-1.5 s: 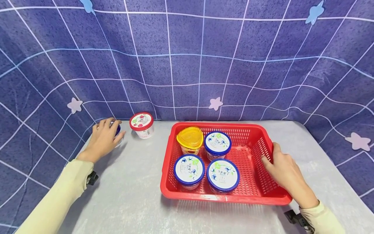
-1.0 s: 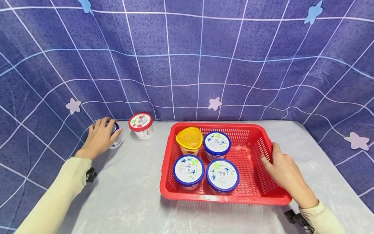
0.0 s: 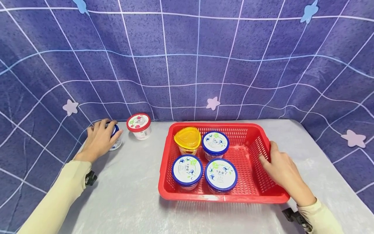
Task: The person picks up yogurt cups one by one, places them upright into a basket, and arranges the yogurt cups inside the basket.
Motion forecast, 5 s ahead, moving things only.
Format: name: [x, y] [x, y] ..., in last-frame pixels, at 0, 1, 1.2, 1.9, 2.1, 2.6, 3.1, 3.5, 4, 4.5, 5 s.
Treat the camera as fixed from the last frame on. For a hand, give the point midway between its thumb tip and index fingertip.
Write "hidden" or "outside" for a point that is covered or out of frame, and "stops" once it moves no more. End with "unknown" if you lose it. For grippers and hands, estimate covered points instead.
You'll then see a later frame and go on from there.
yogurt cup with blue lid: [112, 135] [121, 135] [127, 133] [146, 125] [149, 124] [159, 124] [172, 122] [186, 120] [205, 119] [221, 119] [239, 122]
left hand: [115, 126] [126, 129] [132, 129] [151, 125] [155, 124] [166, 125] [180, 123] [194, 123] [212, 122] [228, 124] [245, 126]

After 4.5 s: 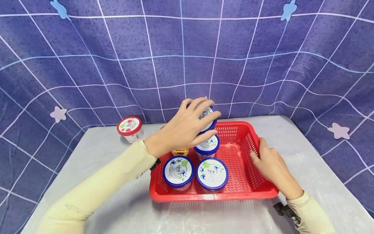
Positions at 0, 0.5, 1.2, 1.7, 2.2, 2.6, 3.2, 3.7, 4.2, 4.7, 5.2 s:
yogurt cup with blue lid: [206, 119] [223, 121] [233, 127] [238, 132] [240, 138] [239, 141] [235, 146] stops
left hand: [214, 123] [231, 124] [241, 129] [247, 133] [250, 139] [249, 141] [246, 146] [241, 136] [231, 136] [220, 128] [212, 128]

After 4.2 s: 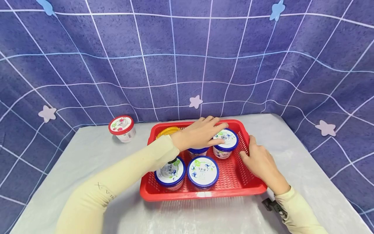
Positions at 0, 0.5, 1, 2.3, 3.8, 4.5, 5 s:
left hand: [222, 134] [211, 127] [204, 126] [172, 122] [141, 124] [132, 121] [130, 119]

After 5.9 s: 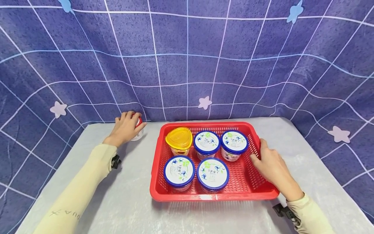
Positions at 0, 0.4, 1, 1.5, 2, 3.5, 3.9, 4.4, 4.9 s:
yogurt cup with red lid: [135, 127] [134, 124] [140, 116] [156, 115] [176, 122] [232, 149] [243, 155] [254, 162] [252, 172]
left hand: [140, 119] [139, 117] [148, 113] [164, 114] [185, 122] [238, 150] [252, 158] [262, 167] [261, 180]

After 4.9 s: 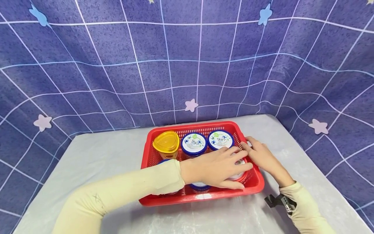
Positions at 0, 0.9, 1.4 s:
left hand: [244, 176] [238, 178] [216, 178]

